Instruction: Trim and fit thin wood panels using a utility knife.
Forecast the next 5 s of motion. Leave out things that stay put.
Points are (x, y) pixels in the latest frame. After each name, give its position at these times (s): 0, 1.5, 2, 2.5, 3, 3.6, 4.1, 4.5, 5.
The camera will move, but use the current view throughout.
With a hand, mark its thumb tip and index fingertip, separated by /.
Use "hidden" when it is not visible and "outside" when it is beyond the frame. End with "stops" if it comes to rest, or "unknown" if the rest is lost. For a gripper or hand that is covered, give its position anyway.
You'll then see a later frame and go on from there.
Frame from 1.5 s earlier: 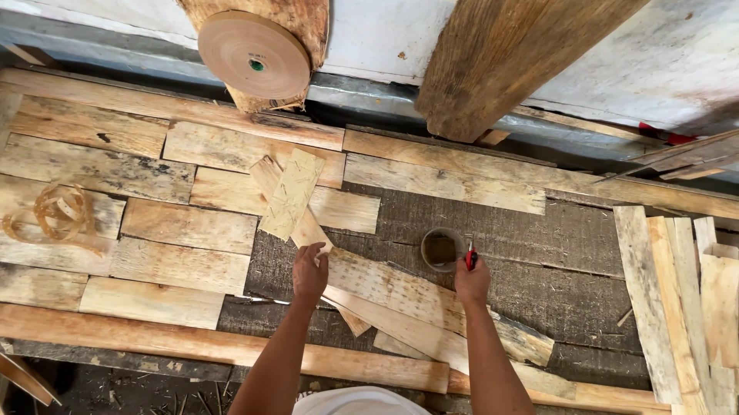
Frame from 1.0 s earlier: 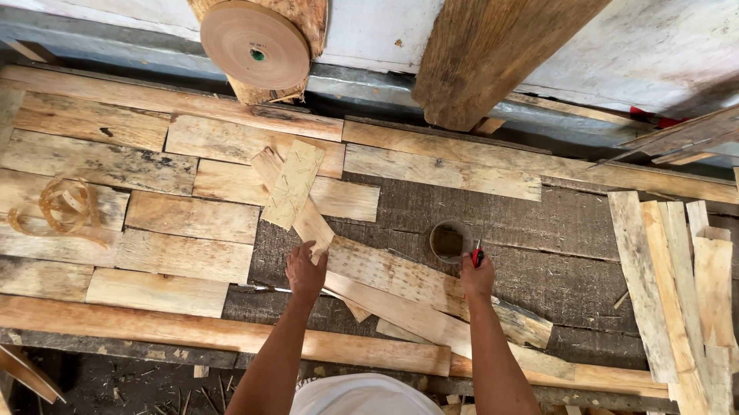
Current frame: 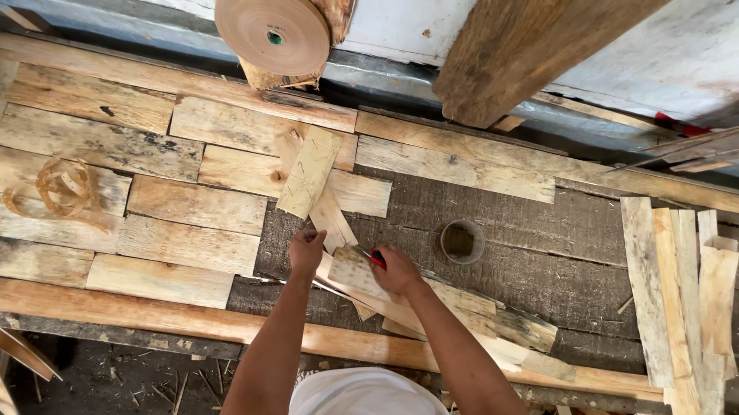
red utility knife: (376, 259) (405, 249) (411, 249) (419, 226) (370, 232) (382, 232) (370, 231) (369, 227) (375, 226)
short pale wood panel with pen marks: (309, 172) (221, 202) (218, 209) (294, 189) (312, 196) (309, 206) (312, 222) (319, 225) (321, 229)
long pale wood slat: (328, 217) (274, 221) (278, 222) (339, 237) (356, 244) (362, 253) (370, 266) (374, 270) (378, 278)
wide brown-speckled wood panel: (390, 288) (398, 290) (405, 289) (392, 297) stops
left hand: (325, 232)/(315, 235) (281, 230)/(279, 226) (276, 231)/(275, 228) (329, 240)/(326, 236) (352, 244)/(357, 240) (356, 244)/(361, 241) (348, 240)/(348, 242) (353, 239)/(360, 236) (357, 241)/(362, 238)
right hand: (372, 267)/(376, 255) (399, 251)/(402, 259) (403, 251)/(406, 261) (409, 224)/(408, 226) (366, 243)/(377, 243) (372, 241)/(378, 236) (359, 236)/(365, 231) (359, 233)/(364, 232) (365, 231)/(370, 234)

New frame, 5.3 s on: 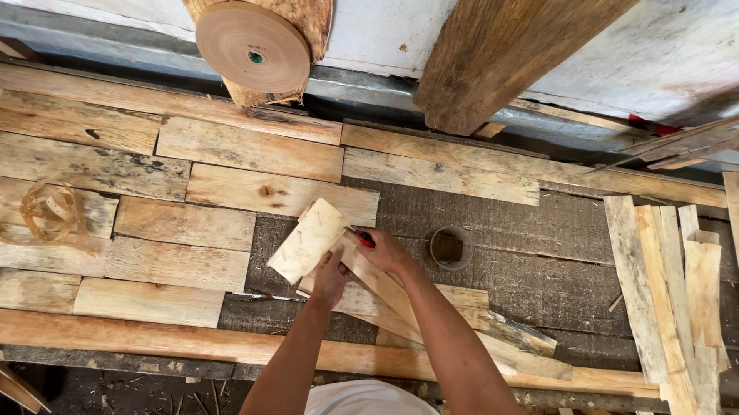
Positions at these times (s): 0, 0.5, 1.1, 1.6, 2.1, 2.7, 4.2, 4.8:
red utility knife: (365, 239) (363, 236) (369, 235) (367, 241) (371, 242) (382, 212) (487, 248) (451, 230)
short pale wood panel with pen marks: (308, 241) (303, 237) (305, 238) (305, 239) (299, 228) stops
long pale wood slat: (374, 280) (377, 287) (380, 305) (381, 302) (378, 302) (384, 306) stops
narrow thin wood strip: hidden hidden hidden hidden (355, 236) (385, 246) (330, 215) (334, 214)
left hand: (346, 248)/(350, 249) (344, 248)/(348, 248) (349, 251)/(353, 251) (342, 247)/(344, 246) (332, 238)/(326, 237) (381, 250)/(385, 253) (371, 212)/(376, 209) (390, 241)/(401, 217)
right hand: (357, 247)/(363, 249) (349, 242)/(356, 243) (360, 239)/(366, 238) (359, 247)/(365, 246) (363, 248)/(368, 249) (367, 213)/(368, 207) (481, 245)/(486, 246) (445, 230)/(453, 224)

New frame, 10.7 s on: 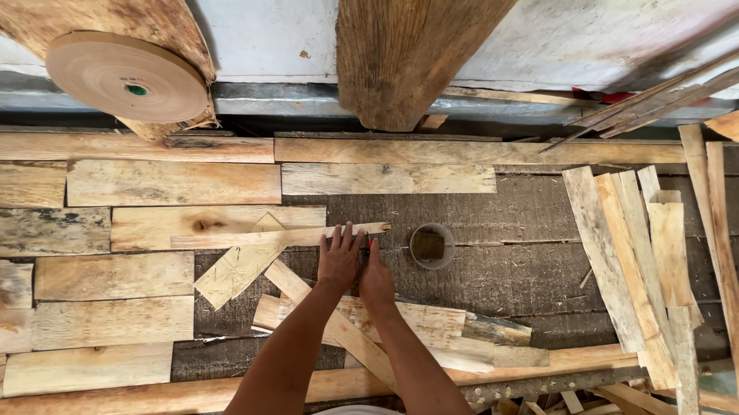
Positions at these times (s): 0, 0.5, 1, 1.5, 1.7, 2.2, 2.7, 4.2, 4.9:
red utility knife: (371, 244) (373, 243) (370, 241) (370, 240) (369, 241) (372, 270) (373, 282) stops
narrow thin wood strip: (279, 237) (279, 237) (278, 236) (279, 237) (278, 237) (278, 237) (274, 238) (271, 245) (316, 233)
left hand: (356, 258)/(361, 227) (356, 259)/(360, 229) (357, 259)/(361, 228) (356, 261)/(361, 228) (357, 261)/(360, 228) (356, 260)/(360, 230) (348, 259)/(359, 230) (328, 242)/(338, 234) (309, 217)/(304, 214)
right hand: (360, 262)/(379, 237) (367, 257)/(382, 232) (366, 256)/(380, 233) (365, 256)/(378, 230) (361, 258)/(377, 234) (371, 283)/(379, 262) (386, 236)/(381, 213) (351, 295)/(352, 293) (338, 285)/(348, 267)

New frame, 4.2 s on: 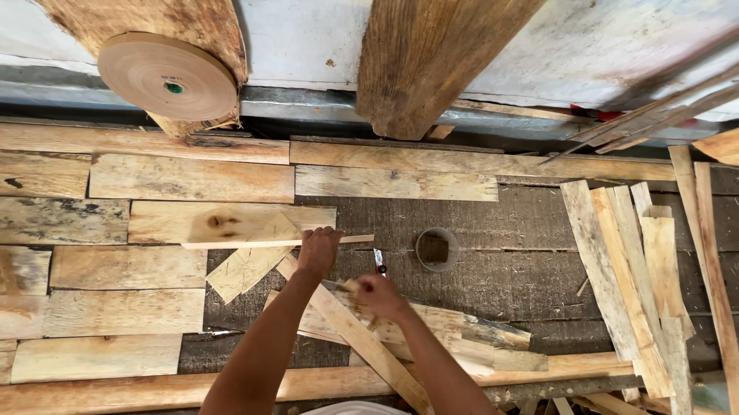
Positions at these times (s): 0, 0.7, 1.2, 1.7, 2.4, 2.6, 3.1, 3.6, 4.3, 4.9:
red utility knife: (381, 271) (381, 271) (381, 271) (381, 271) (381, 271) (381, 271) (381, 271) (381, 271) (381, 271) (381, 286)
narrow thin wood strip: (278, 242) (323, 230) (376, 208) stops
left hand: (334, 241)/(343, 234) (317, 215)/(312, 212) (314, 228)/(305, 215) (326, 231)/(312, 203) stops
right hand: (354, 292)/(355, 290) (343, 279)/(353, 263) (374, 215)/(370, 201) (383, 208)/(376, 198) (379, 209)/(377, 199) (379, 209)/(376, 200) (378, 209)/(376, 200) (379, 209)/(379, 201) (378, 207)/(376, 203) (374, 253)/(381, 241)

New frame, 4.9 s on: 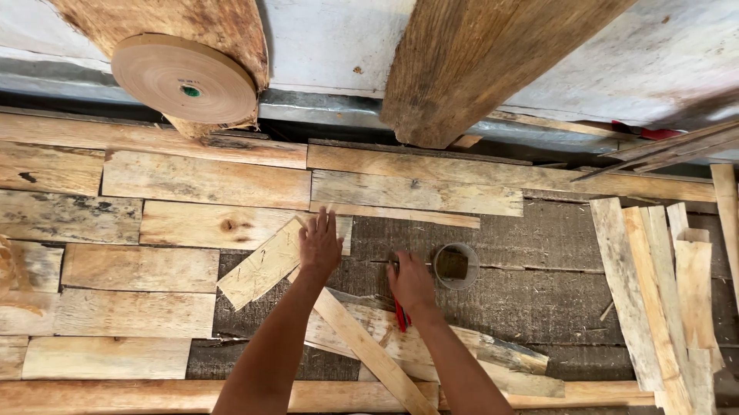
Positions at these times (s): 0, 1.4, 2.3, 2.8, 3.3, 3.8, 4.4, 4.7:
red utility knife: (400, 307) (371, 235) (355, 229) (355, 228) (354, 228) (353, 227) (352, 229) (359, 239)
right hand: (390, 266)/(397, 253) (366, 246)/(378, 224) (350, 244)/(362, 214) (349, 243)/(362, 215) (348, 242)/(360, 213) (344, 239)/(361, 211) (346, 245)/(360, 214) (352, 254)/(364, 224)

